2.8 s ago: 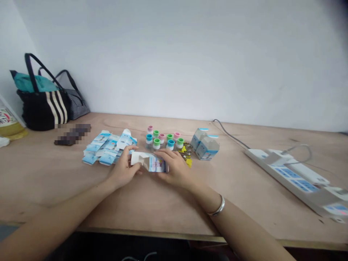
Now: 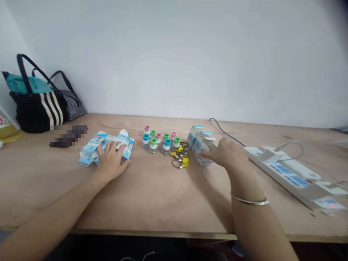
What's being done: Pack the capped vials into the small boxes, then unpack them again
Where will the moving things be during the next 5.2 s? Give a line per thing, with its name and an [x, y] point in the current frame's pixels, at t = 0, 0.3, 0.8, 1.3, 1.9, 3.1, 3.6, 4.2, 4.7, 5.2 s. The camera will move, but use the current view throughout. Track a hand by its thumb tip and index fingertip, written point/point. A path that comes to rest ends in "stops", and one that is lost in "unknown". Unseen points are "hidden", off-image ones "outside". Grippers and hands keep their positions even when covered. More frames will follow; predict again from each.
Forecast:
small blue and white carton: [125, 144] [124, 144] [125, 140] [147, 165] [153, 166] [152, 162] [162, 159] [214, 158] stops
small blue and white carton: [107, 153] [107, 153] [107, 153] [107, 153] [107, 153] [107, 153] [107, 153] [107, 153] [110, 150] [116, 151]
left hand: [127, 158]/[126, 146] [120, 158]/[128, 147] [116, 142]/[119, 139] [135, 157]/[135, 148] [139, 169]/[143, 159] [141, 173]/[145, 157] [142, 172]/[144, 157] [136, 166]/[139, 160] [116, 158]/[118, 145] [116, 146]/[120, 137]
right hand: [200, 149]/[216, 144] [167, 163]/[170, 160] [157, 170]/[156, 158] [152, 178]/[152, 151] [155, 176]/[153, 158] [154, 172]/[156, 147] [163, 164]/[167, 148] [203, 154]/[225, 145] [154, 175]/[158, 172] [156, 175]/[157, 172]

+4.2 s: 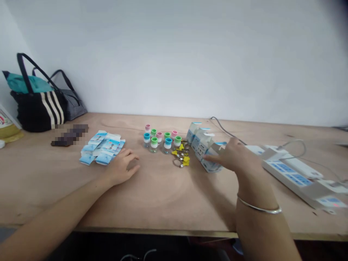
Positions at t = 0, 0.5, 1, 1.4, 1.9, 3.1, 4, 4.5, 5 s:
small blue and white carton: [108, 152] [111, 149] [117, 150] [149, 158] [153, 163] [154, 168] [150, 163] [136, 128] [137, 128]
small blue and white carton: [112, 137] [112, 137] [112, 137] [112, 137] [112, 137] [112, 137] [112, 137] [112, 137] [122, 146]
left hand: [137, 165]/[140, 159] [117, 157]/[119, 144] [117, 145]/[121, 136] [134, 150]/[137, 148] [139, 162]/[142, 154] [144, 165]/[144, 157] [143, 170]/[149, 153] [142, 132]/[137, 122] [129, 154]/[127, 141]
right hand: [205, 153]/[226, 144] [156, 174]/[159, 171] [157, 174]/[158, 171] [155, 174]/[156, 144] [155, 174]/[153, 154] unknown

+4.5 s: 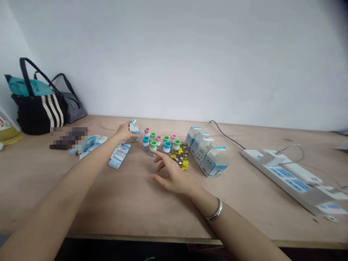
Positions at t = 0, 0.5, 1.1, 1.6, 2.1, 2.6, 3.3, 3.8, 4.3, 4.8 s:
small blue and white carton: [135, 131] [136, 132] [136, 132] [134, 130] [148, 165] [155, 165] [154, 167] [136, 139] [126, 129] [126, 130]
small blue and white carton: [119, 154] [121, 150] [144, 174] [144, 173] [140, 177] [140, 177] [140, 177] [140, 177] [144, 172] [144, 173]
left hand: [141, 136]/[136, 126] [127, 157]/[126, 144] [138, 169]/[142, 160] [138, 137]/[131, 129] [138, 170]/[148, 153] [141, 159]/[146, 148] [144, 166]/[148, 147] [134, 147]/[133, 135] [133, 136]/[124, 134] [138, 177]/[139, 161]
right hand: [154, 176]/[153, 152] [155, 177]/[152, 153] [153, 178]/[150, 156] [152, 186]/[149, 166] [153, 172]/[157, 145] [155, 173]/[155, 156] [155, 175]/[153, 156] [156, 164]/[164, 141] [149, 181]/[152, 158] [150, 180]/[147, 160]

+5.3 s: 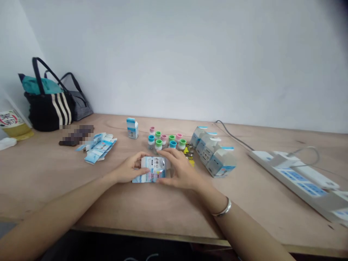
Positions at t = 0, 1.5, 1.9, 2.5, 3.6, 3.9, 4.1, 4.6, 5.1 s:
small blue and white carton: [152, 169] [159, 166] [157, 168] [156, 170] [129, 133] stops
small blue and white carton: [92, 141] [92, 141] [92, 141] [92, 141] [97, 139] [105, 130] [146, 159] [153, 175] [156, 170]
left hand: [150, 169]/[152, 157] [141, 164]/[142, 154] [146, 166]/[146, 159] [151, 180]/[155, 157] [109, 137]/[101, 132] [104, 140]/[104, 136] [133, 165]/[142, 159] [147, 183]/[155, 157] [151, 176]/[153, 157]
right hand: [159, 180]/[157, 151] [156, 174]/[158, 161] unknown

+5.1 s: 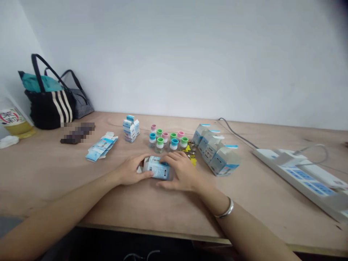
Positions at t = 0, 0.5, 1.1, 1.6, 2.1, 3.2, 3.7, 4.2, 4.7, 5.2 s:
small blue and white carton: [158, 169] [161, 169] [161, 168] [159, 169] [161, 170] [138, 134] stops
small blue and white carton: [102, 147] [102, 147] [102, 147] [102, 147] [102, 147] [102, 147] [106, 143] [140, 175] [159, 177] [152, 166]
left hand: [152, 174]/[155, 155] [149, 171]/[150, 164] [140, 180]/[144, 164] [148, 179]/[151, 161] [153, 185]/[156, 157] [137, 145]/[132, 145] [111, 146]/[102, 136] [128, 160]/[129, 154] [154, 163]/[155, 160] [142, 171]/[142, 162]
right hand: [159, 181]/[160, 162] [161, 178]/[157, 160] [160, 179]/[157, 159] [159, 180]/[157, 160] [159, 180]/[154, 159] [160, 173]/[159, 150] [160, 175]/[157, 154] [158, 178]/[157, 152] [159, 193]/[152, 161] [154, 177]/[157, 161]

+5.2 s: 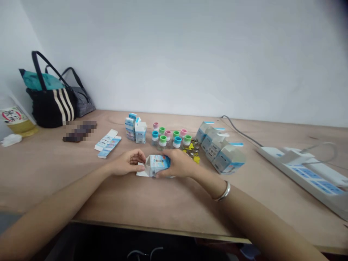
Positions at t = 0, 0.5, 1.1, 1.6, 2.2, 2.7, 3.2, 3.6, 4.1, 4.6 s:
small blue and white carton: [157, 165] [157, 163] [158, 165] [158, 165] [128, 139] [128, 135] stops
small blue and white carton: [108, 144] [108, 144] [108, 144] [108, 144] [108, 144] [112, 143] [121, 140] [178, 162] [164, 165] [167, 160]
left hand: [145, 169]/[145, 160] [147, 164]/[146, 155] [148, 160]/[148, 157] [153, 174]/[154, 154] [128, 151]/[124, 142] [114, 145]/[107, 139] [106, 142]/[105, 138] [150, 163]/[155, 164] [150, 181]/[155, 162] [152, 165]/[154, 163]
right hand: [158, 175]/[160, 159] [153, 174]/[155, 156] [153, 176]/[155, 157] [152, 178]/[153, 155] [156, 177]/[156, 150] [158, 182]/[155, 154] [157, 170]/[168, 135] [161, 171]/[163, 152] [158, 183]/[154, 157] [157, 173]/[157, 159]

